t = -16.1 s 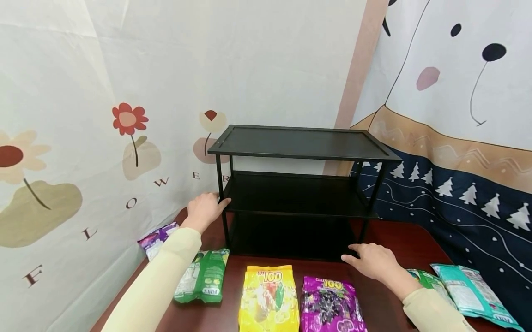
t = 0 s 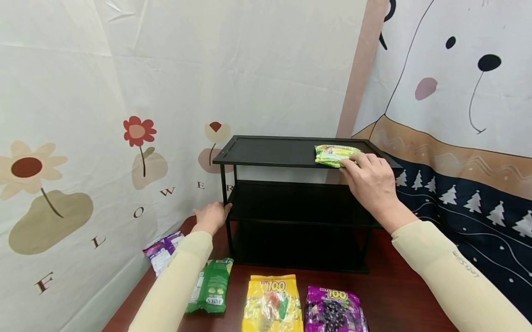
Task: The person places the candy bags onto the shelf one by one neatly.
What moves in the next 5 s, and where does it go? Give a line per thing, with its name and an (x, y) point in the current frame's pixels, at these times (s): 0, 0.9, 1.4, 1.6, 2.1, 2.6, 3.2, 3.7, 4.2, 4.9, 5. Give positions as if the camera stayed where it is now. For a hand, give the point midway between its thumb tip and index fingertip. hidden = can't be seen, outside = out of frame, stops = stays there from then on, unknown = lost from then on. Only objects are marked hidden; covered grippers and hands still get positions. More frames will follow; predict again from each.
right hand: (336, 164) (334, 163) (329, 166) (328, 167) (327, 170) (334, 166) (353, 162) (369, 162) (382, 166) (383, 177) (379, 181)

